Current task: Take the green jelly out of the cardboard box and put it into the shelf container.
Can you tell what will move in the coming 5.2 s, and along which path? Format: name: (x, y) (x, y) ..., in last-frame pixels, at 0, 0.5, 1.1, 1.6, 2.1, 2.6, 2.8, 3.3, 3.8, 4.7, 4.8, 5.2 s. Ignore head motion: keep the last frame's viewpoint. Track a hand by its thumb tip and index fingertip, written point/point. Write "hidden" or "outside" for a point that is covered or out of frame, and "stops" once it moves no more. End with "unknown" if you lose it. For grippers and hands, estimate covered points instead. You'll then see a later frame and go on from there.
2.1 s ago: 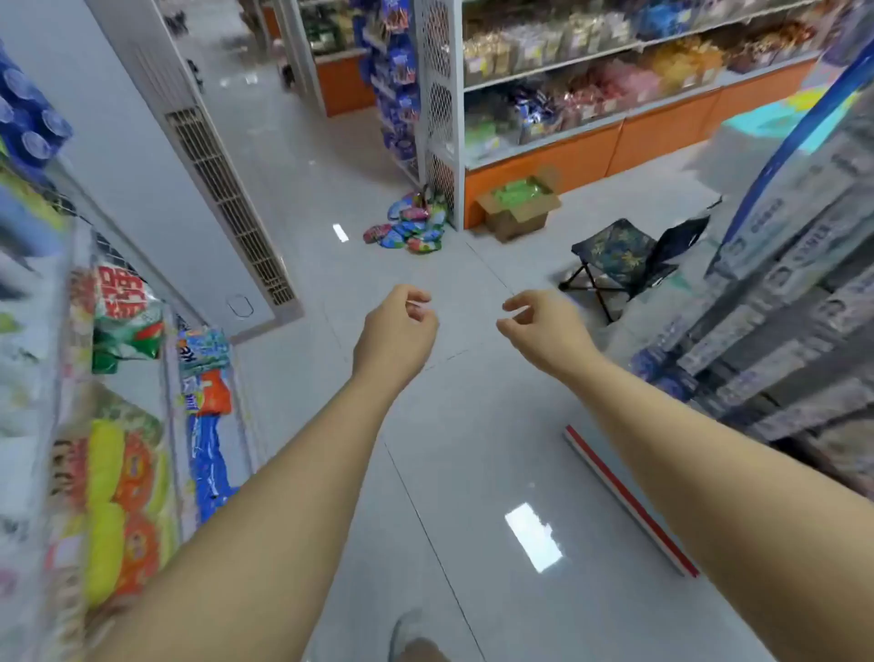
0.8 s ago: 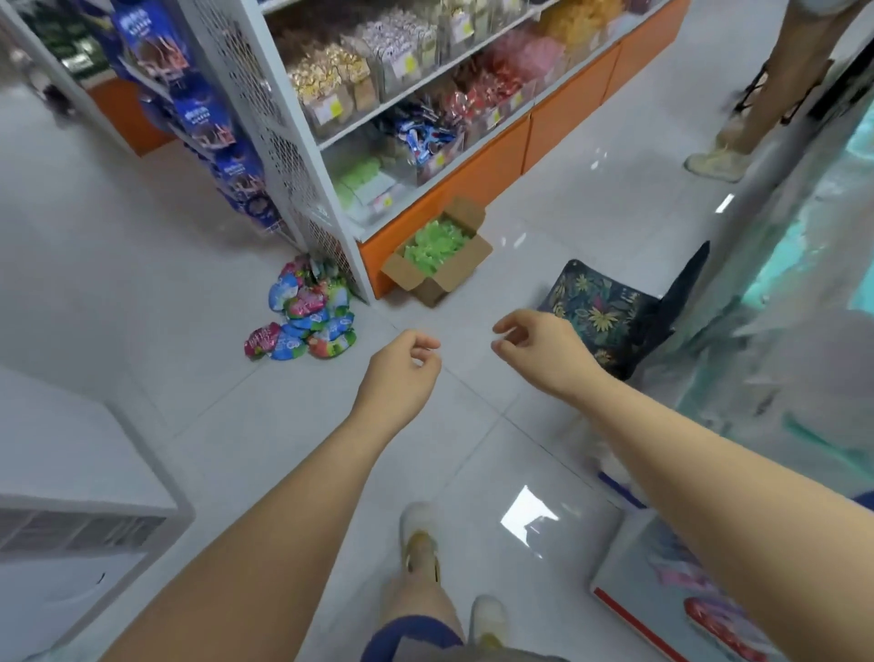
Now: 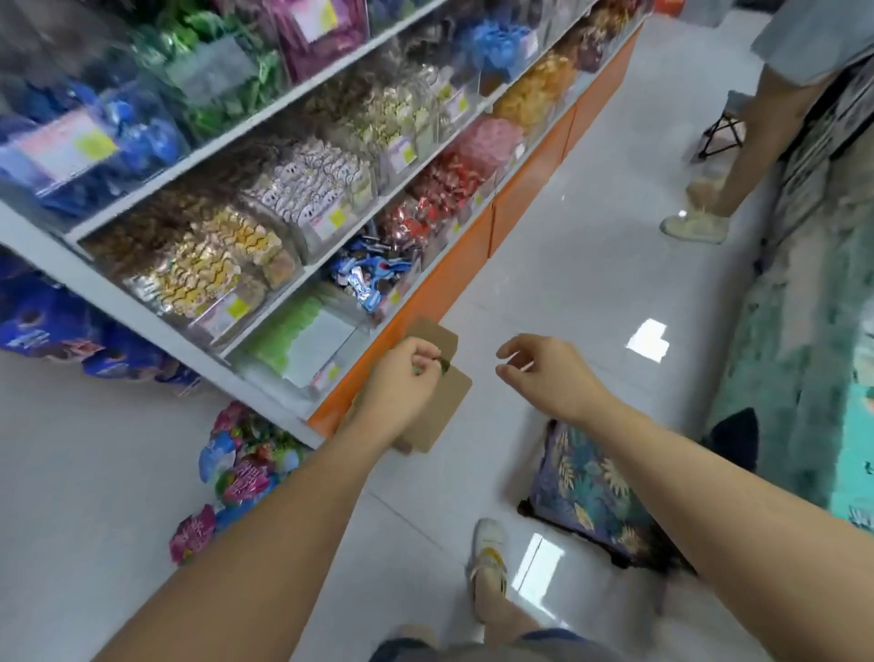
handful of green jelly cups: hidden hidden hidden hidden (403, 377) (405, 379) (406, 380) (394, 366) (386, 343) (319, 330) (322, 334) (329, 339)
left hand: (430, 357)/(441, 352) (426, 227)/(431, 224) (367, 217)/(369, 217) (378, 343)/(382, 347) (398, 394)/(380, 378) (398, 395)/(384, 374) (393, 398)/(388, 380) (389, 379)/(379, 366) (385, 356)/(375, 344) (324, 341)/(313, 329) (327, 345)/(317, 336) (329, 347)/(314, 340)
right hand: (499, 363)/(494, 356) (463, 215)/(459, 217) (394, 192)/(392, 200) (408, 303)/(407, 309) (414, 377)/(398, 359) (419, 382)/(400, 372) (419, 381)/(402, 374) (407, 361)/(389, 354) (395, 342)/(386, 331) (325, 331)/(312, 318) (326, 335)/(317, 327) (339, 336)/(333, 326)

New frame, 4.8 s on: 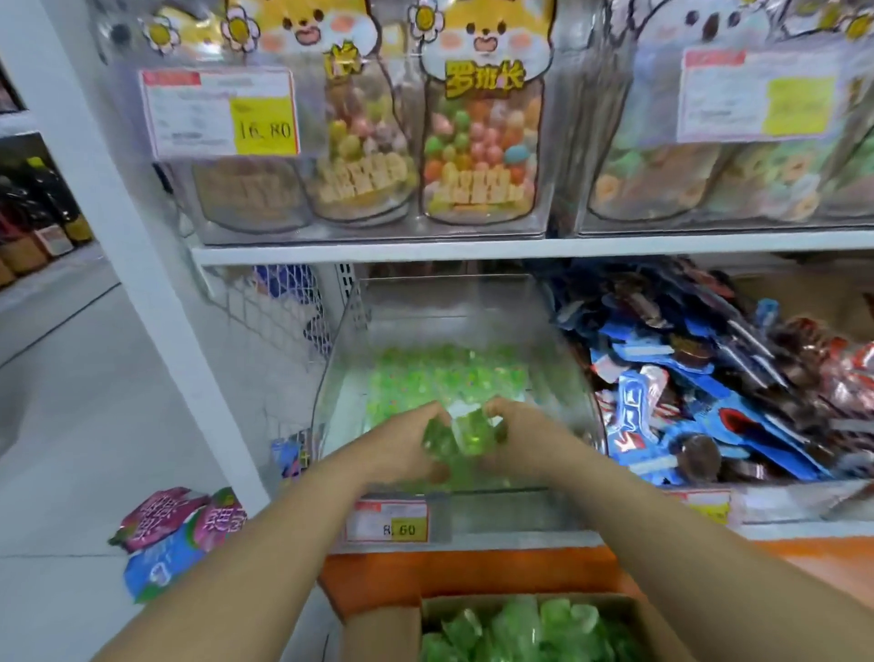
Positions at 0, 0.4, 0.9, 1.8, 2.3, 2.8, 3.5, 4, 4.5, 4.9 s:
handful of green jelly cups: (464, 440) (467, 475) (447, 477) (444, 457) stops
green jelly cup: hidden hidden hidden hidden (431, 442) (469, 405) (457, 425) (448, 424) (446, 413) (444, 409)
left hand: (453, 470)/(450, 436) (446, 477)/(445, 438) (426, 457)/(434, 448) (426, 459)/(434, 436) (433, 462)/(450, 425) (418, 442)/(421, 393) (422, 442)/(427, 395) (420, 441)/(425, 397) (421, 437)/(426, 393) (430, 430)/(444, 394)
right hand: (464, 450)/(467, 421) (483, 476)/(496, 447) (463, 467)/(476, 445) (434, 424)/(435, 415) (429, 450)/(429, 440) (489, 402)/(485, 388) (483, 447)/(478, 437) (479, 432)/(479, 438) (465, 423)/(459, 434) (492, 446)/(480, 435)

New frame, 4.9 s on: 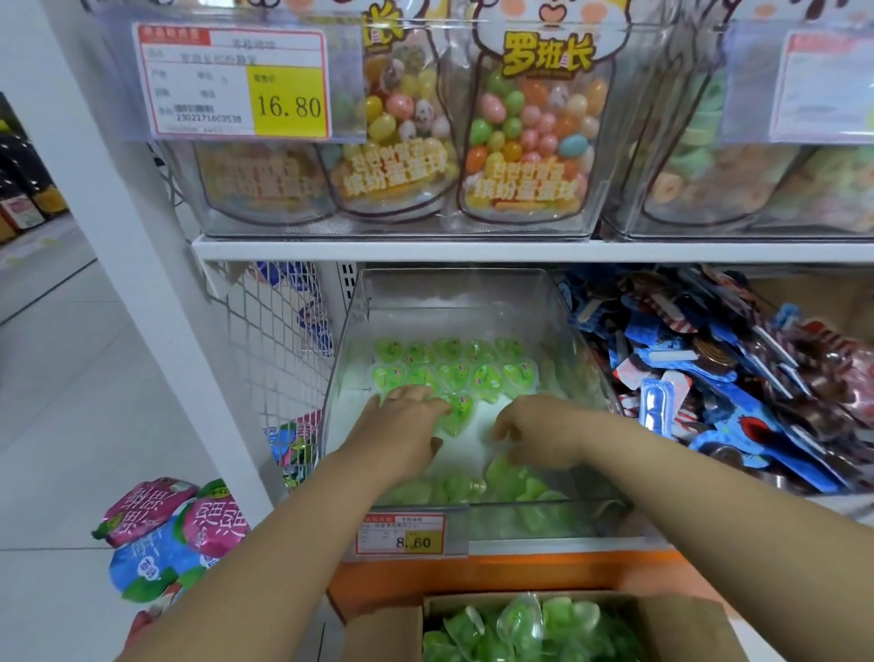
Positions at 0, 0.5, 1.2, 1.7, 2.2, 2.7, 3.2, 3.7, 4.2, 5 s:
green jelly cup: hidden (496, 462) (496, 455) (502, 444) (496, 417) (489, 417) (495, 410) hidden hidden hidden
green jelly cup: hidden hidden hidden hidden hidden hidden hidden (545, 472) (548, 468) (533, 402)
left hand: (441, 433)/(454, 394) (462, 458)/(475, 447) (467, 430)/(494, 432) (438, 442)/(460, 394) (441, 447)/(461, 395) (445, 446)/(461, 396) (549, 486)/(546, 475) (541, 446)/(551, 423) (566, 493)/(560, 430) (551, 428)/(536, 386)
right hand: (506, 451)/(491, 438) (513, 436)/(492, 432) (511, 456)/(501, 433) (521, 450)/(499, 419) (508, 422)/(504, 422) (500, 433)/(502, 431) (610, 434)/(582, 414) (613, 423)/(577, 402) (616, 433)/(587, 420) (617, 435)/(594, 427)

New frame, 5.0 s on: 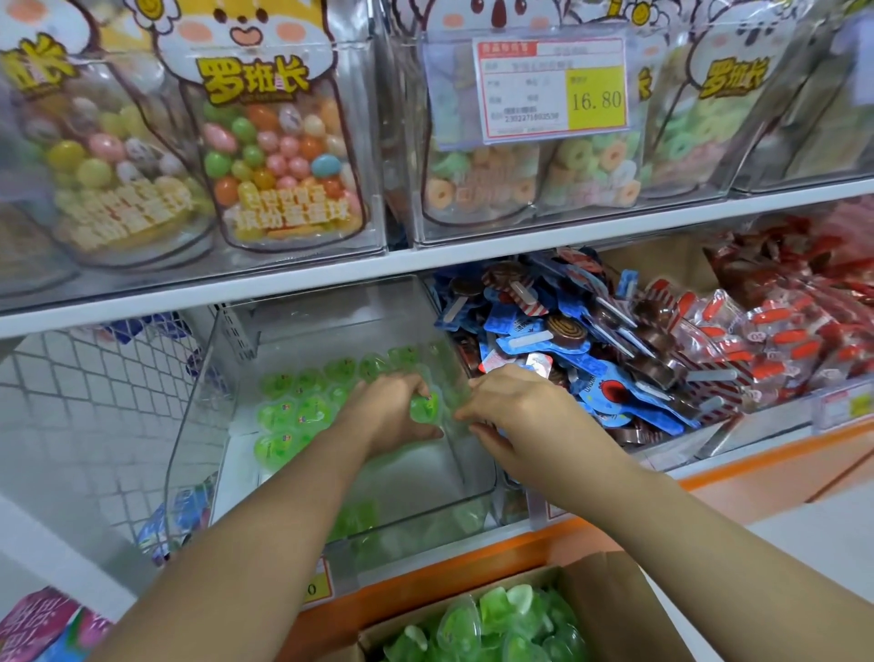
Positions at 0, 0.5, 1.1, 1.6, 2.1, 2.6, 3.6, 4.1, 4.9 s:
green jelly cup: hidden hidden (287, 511) (271, 512) (270, 494) (260, 491) hidden hidden (262, 498)
green jelly cup: hidden hidden (368, 509) (368, 509) (368, 509) (368, 509) (373, 496) (336, 481) (322, 486)
left hand: (444, 429)/(426, 390) (419, 446)/(432, 401) (247, 458)/(277, 438) (193, 465)/(227, 448) (195, 470)/(227, 451) (198, 470)/(227, 451) (263, 477)/(313, 433) (244, 471)/(309, 426) (221, 496)/(260, 470)
right hand: (482, 427)/(461, 425) (483, 440)/(463, 435) (341, 485)/(327, 465) (278, 526)/(285, 478) (304, 484)/(294, 463) (300, 479)/(285, 476) (391, 477)/(391, 490) (355, 481)/(354, 490) (353, 482)/(363, 493)

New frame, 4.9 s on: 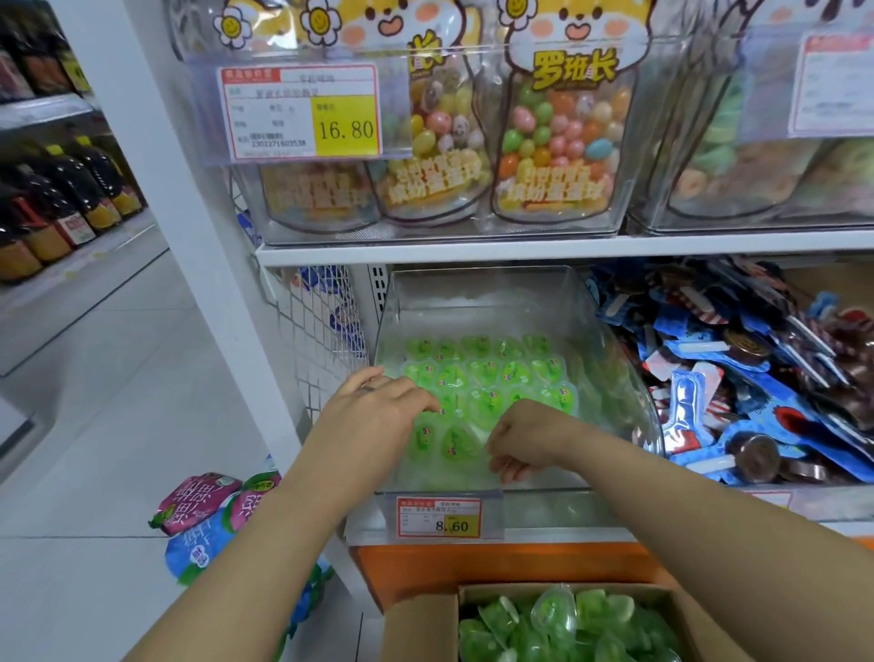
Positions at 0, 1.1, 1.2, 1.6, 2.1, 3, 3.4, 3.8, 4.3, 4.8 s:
green jelly cup: hidden (456, 471) (460, 465) (520, 418) (519, 431) (499, 438) (497, 433) (494, 440) stops
left hand: (390, 428)/(426, 414) (454, 462)/(487, 461) (463, 477)/(490, 449) (520, 419)/(523, 427) (477, 423)/(482, 405) (465, 466)/(465, 391) (456, 454)/(454, 404) (455, 460)/(463, 404) (467, 455)/(462, 398) (460, 457)/(461, 393)
right hand: (493, 446)/(497, 459) (570, 462)/(543, 454) (569, 460)/(540, 453) (532, 433)/(519, 400) (536, 424)/(547, 426) (516, 453)/(517, 454) (523, 428)/(502, 403) (495, 460)/(477, 412) (493, 451)/(485, 400) (483, 457)/(485, 406)

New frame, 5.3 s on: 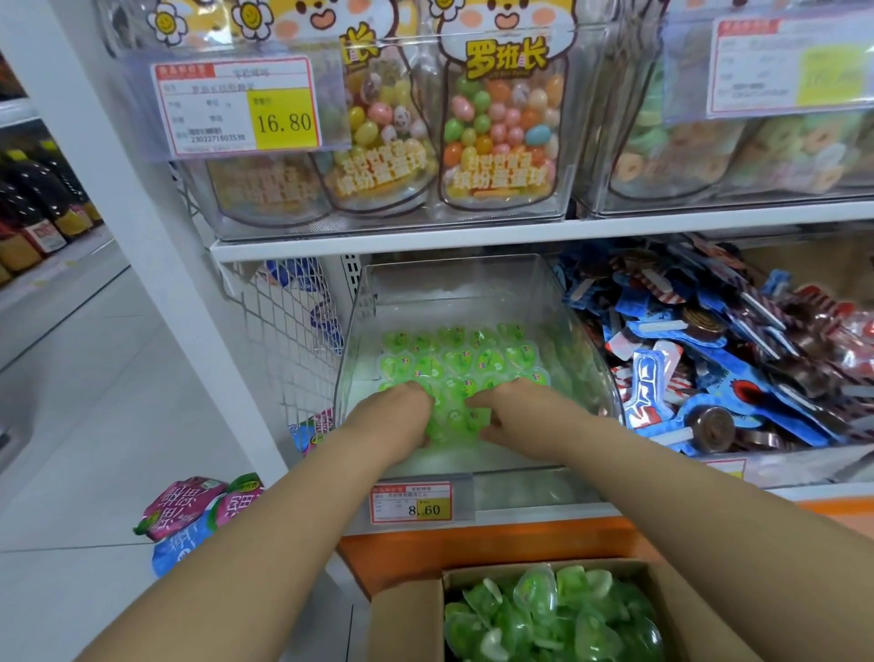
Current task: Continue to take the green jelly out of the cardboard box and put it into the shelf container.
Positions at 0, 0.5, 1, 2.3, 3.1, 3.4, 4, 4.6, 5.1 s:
handful of green jelly cups: hidden hidden (571, 625) (571, 640) (586, 635) (584, 624) (614, 620) (464, 331) (468, 335)
left hand: (425, 434)/(425, 403) (552, 591)/(566, 581) (538, 639)/(537, 558) outside/(577, 594) outside/(581, 597) (571, 660)/(576, 581) outside/(642, 582) (462, 339)/(430, 307) (456, 350)/(446, 309)
right hand: (474, 424)/(457, 393) (603, 602)/(591, 594) (580, 639)/(590, 572) outside/(560, 599) outside/(597, 651) outside/(605, 631) (652, 656)/(648, 610) (480, 352)/(490, 329) (482, 346)/(488, 317)

